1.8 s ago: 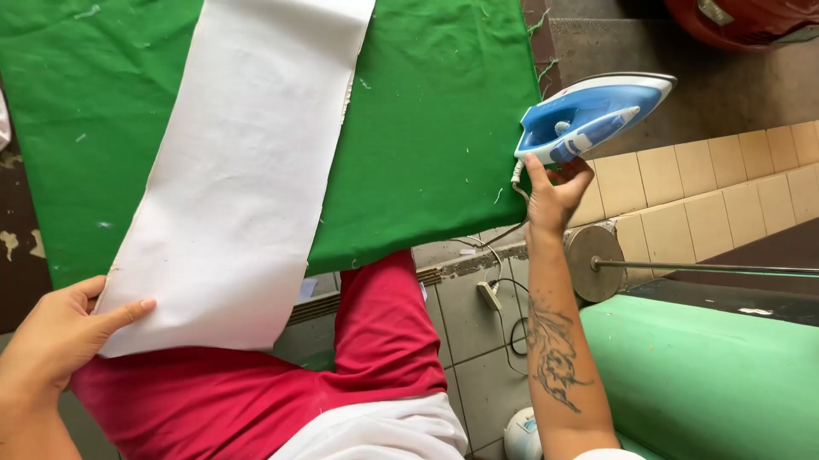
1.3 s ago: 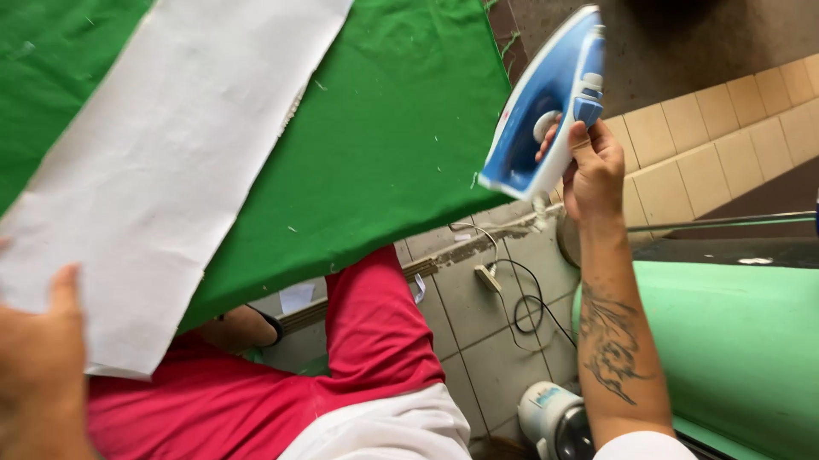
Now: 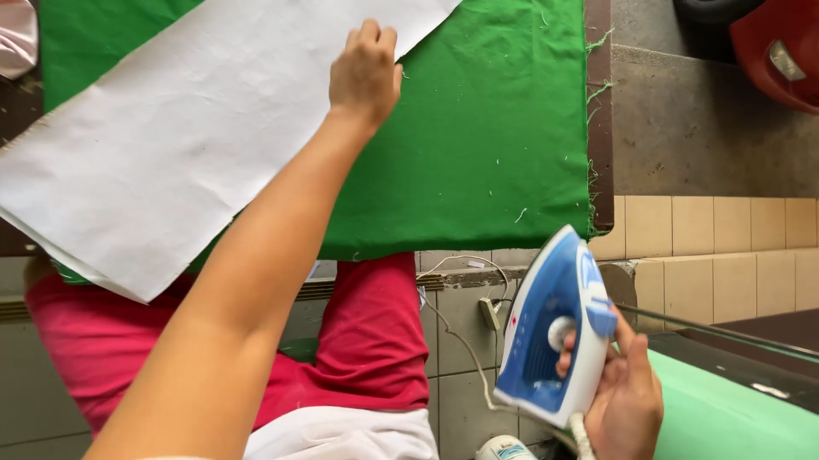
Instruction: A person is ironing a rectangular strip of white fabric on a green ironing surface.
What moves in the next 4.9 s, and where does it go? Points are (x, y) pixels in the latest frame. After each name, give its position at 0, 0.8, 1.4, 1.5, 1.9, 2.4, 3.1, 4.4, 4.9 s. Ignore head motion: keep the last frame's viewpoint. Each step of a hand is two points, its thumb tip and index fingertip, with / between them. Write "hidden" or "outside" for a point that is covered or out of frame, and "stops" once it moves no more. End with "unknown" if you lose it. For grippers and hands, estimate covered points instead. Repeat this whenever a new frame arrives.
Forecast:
blue and white iron: (558, 335) (564, 340) (322, 218) (279, 216) (199, 219) (178, 192) (173, 147) (183, 125) (216, 176)
white fabric strip: (218, 121) (382, 125) (369, 121) stops
left hand: (398, 71)/(388, 52) (521, 155)/(515, 163) (40, 159)/(39, 147) (44, 149)/(46, 143) (62, 129)/(58, 137) (100, 115)/(100, 124) (68, 130)/(59, 139) (69, 134)/(52, 134) (74, 123)/(72, 140)
right hand: (646, 339)/(603, 308) (592, 358)/(602, 341) (327, 246)/(352, 171) (283, 242)/(303, 164) (199, 222)/(209, 166) (184, 194)/(186, 142) (168, 147)/(176, 83) (182, 124)/(183, 71) (217, 177)/(219, 123)

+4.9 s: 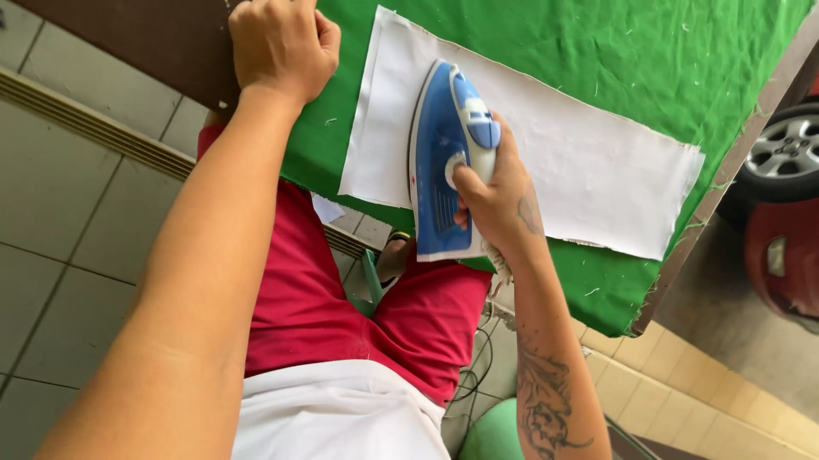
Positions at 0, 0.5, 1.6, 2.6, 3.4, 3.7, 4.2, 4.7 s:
blue and white iron: (452, 161) (414, 208) (432, 92) (459, 217) (452, 203) (453, 190) (467, 165) (472, 170)
white fabric strip: (525, 147) (525, 147) (525, 147) (546, 160) (541, 159) (540, 159) (549, 161) (551, 174)
left hand: (314, 16)/(303, 31) (314, 16)/(303, 3) (304, 19)/(297, 15) (390, 120)/(364, 114) (375, 134)/(362, 82) (374, 134)/(366, 87) (377, 129)/(373, 99) (379, 128)/(374, 96)
right hand: (466, 169)/(477, 115) (419, 215)/(442, 159) (445, 93)/(454, 48) (460, 228)/(475, 173) (457, 212)/(473, 160) (460, 199)/(477, 147) (476, 166)/(489, 122) (483, 172)/(495, 126)

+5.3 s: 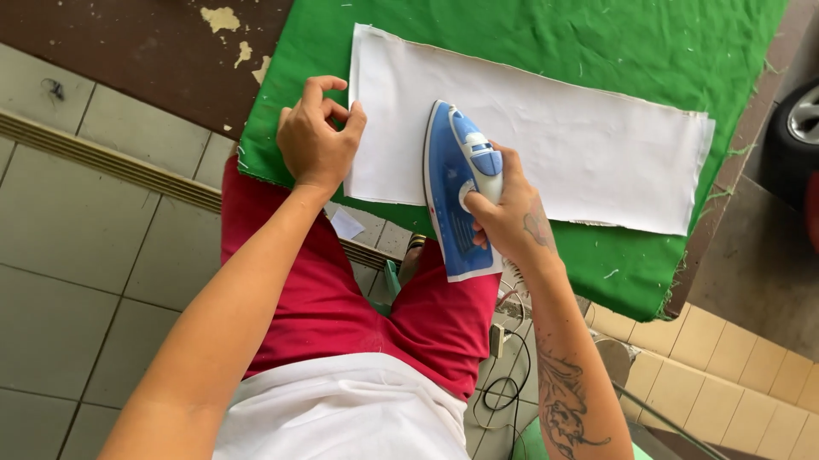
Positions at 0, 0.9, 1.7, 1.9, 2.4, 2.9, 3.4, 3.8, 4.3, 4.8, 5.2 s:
blue and white iron: (463, 189) (453, 109) (430, 124) (425, 132) (418, 144) (414, 154) (412, 164) (417, 180) (444, 128) (475, 161) (486, 181)
white fabric strip: (527, 138) (562, 140) (547, 154) (544, 158) (543, 163) (541, 163) (539, 154) (559, 151) (583, 157) (579, 164) (574, 152)
left hand: (356, 105)/(343, 89) (379, 118)/(373, 109) (363, 114)/(368, 104) (363, 115)/(367, 102) (362, 117)/(368, 106) (364, 118)/(370, 107) (364, 118)/(370, 107) (361, 124)/(362, 111) (365, 125)/(364, 121) (387, 122)/(369, 123) (404, 112)/(380, 103)
right hand: (477, 195)/(484, 148) (462, 105)/(472, 65) (435, 114)/(449, 78) (430, 123)/(445, 87) (423, 139)/(437, 104) (420, 150)/(434, 111) (416, 160)/(431, 119) (411, 177)/(430, 132) (454, 110)/(459, 77) (488, 153)/(492, 114) (496, 177)/(508, 133)

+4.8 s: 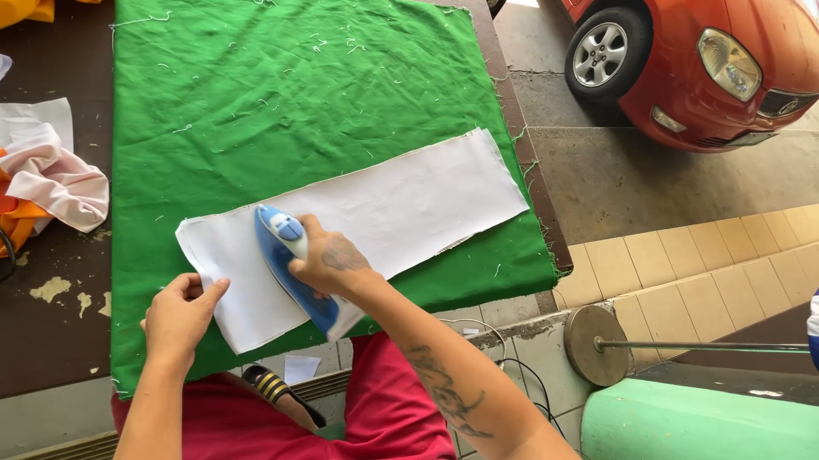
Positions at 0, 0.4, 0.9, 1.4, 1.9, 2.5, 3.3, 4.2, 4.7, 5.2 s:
blue and white iron: (299, 268) (320, 276) (302, 232) (309, 241) (330, 273) (340, 288) (375, 239) (265, 319) (252, 275) (250, 245)
white fabric strip: (365, 227) (364, 222) (375, 215) (375, 214) (376, 215) (370, 219) (330, 235) (307, 243) (316, 239) (328, 230)
left hand: (225, 279)/(216, 287) (239, 262)/(221, 265) (250, 303)/(234, 301) (241, 330)/(235, 323) (246, 332)/(241, 329) (246, 315)/(242, 315) (239, 315)/(238, 318) (190, 333)/(178, 332) (190, 329)/(178, 327) (170, 321)/(176, 317)
right hand: (300, 259)/(294, 229) (321, 270)/(315, 233) (303, 224)/(302, 195) (313, 232)/(307, 206) (330, 272)/(326, 238) (349, 294)/(339, 254) (372, 247)/(385, 235) (256, 319)/(275, 308) (245, 269)/(263, 262) (242, 229)/(254, 223)

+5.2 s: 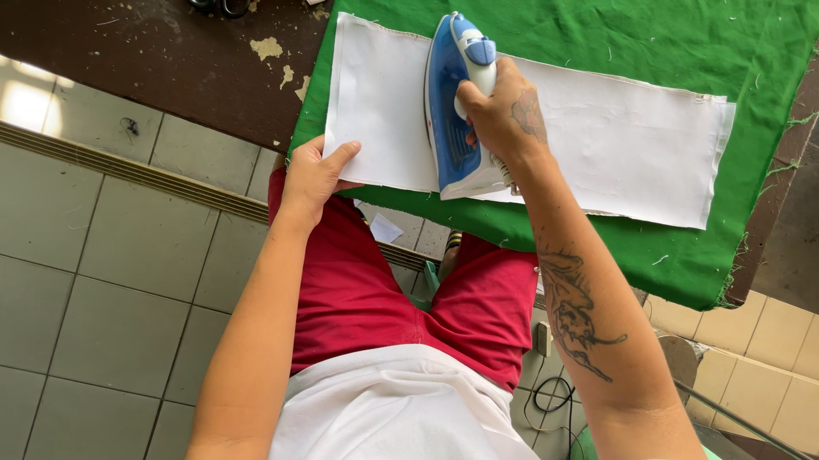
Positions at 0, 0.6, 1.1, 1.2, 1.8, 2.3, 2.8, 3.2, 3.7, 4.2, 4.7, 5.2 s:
blue and white iron: (462, 106) (481, 111) (502, 126) (512, 132) (573, 167) (587, 134) (585, 164) (591, 184) (622, 149) (619, 185) (659, 188) (674, 181)
white fabric strip: (544, 130) (555, 135) (554, 139) (567, 137) (532, 143) (531, 151) (534, 144) (549, 152) (557, 148) (525, 135) (510, 140) (483, 132)
left hand: (358, 144)/(359, 142) (361, 133)/(350, 155) (358, 142)/(350, 148) (357, 141)/(348, 145) (372, 162)/(365, 142) (436, 186)/(425, 198) (401, 163)/(395, 175) (364, 153)/(329, 112) (367, 114)/(346, 94) (366, 102)/(352, 110) (365, 106)/(358, 109) (307, 90)/(318, 78)
right hand: (468, 85)/(476, 84) (491, 91)/(497, 92) (504, 108)/(516, 118) (515, 114)/(526, 124) (585, 150)/(586, 163) (602, 110)/(598, 125) (598, 141)/(598, 156) (602, 167)/(604, 184) (643, 122)/(635, 140) (630, 170)/(634, 179) (680, 171)/(665, 180) (695, 177)/(689, 186)

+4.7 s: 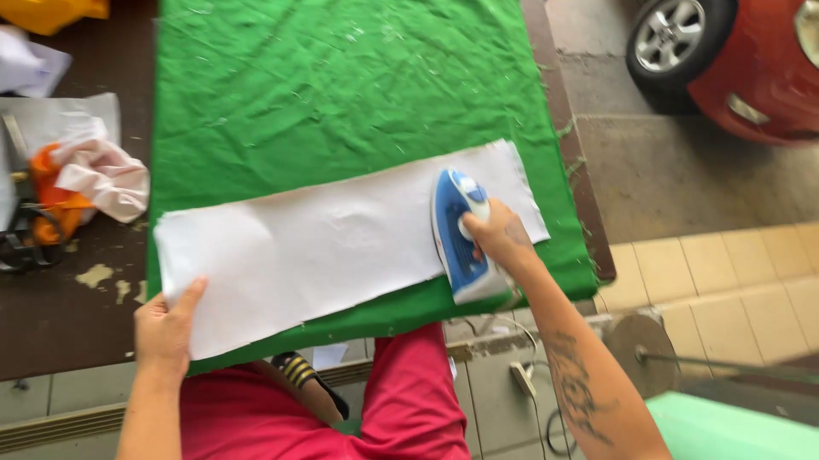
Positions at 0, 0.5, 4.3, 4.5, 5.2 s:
blue and white iron: (466, 234) (476, 222) (492, 242) (519, 206) (464, 242)
white fabric strip: (352, 243) (338, 241) (337, 250) (334, 239) (329, 244)
left hand: (202, 280)/(201, 283) (148, 288)/(158, 272) (146, 274)/(149, 277) (147, 269)/(146, 272) (145, 269)/(140, 270)
right hand: (468, 217)/(469, 225) (486, 214)/(490, 219) (528, 243)/(526, 237) (550, 216)/(539, 195) (499, 245)/(500, 242)

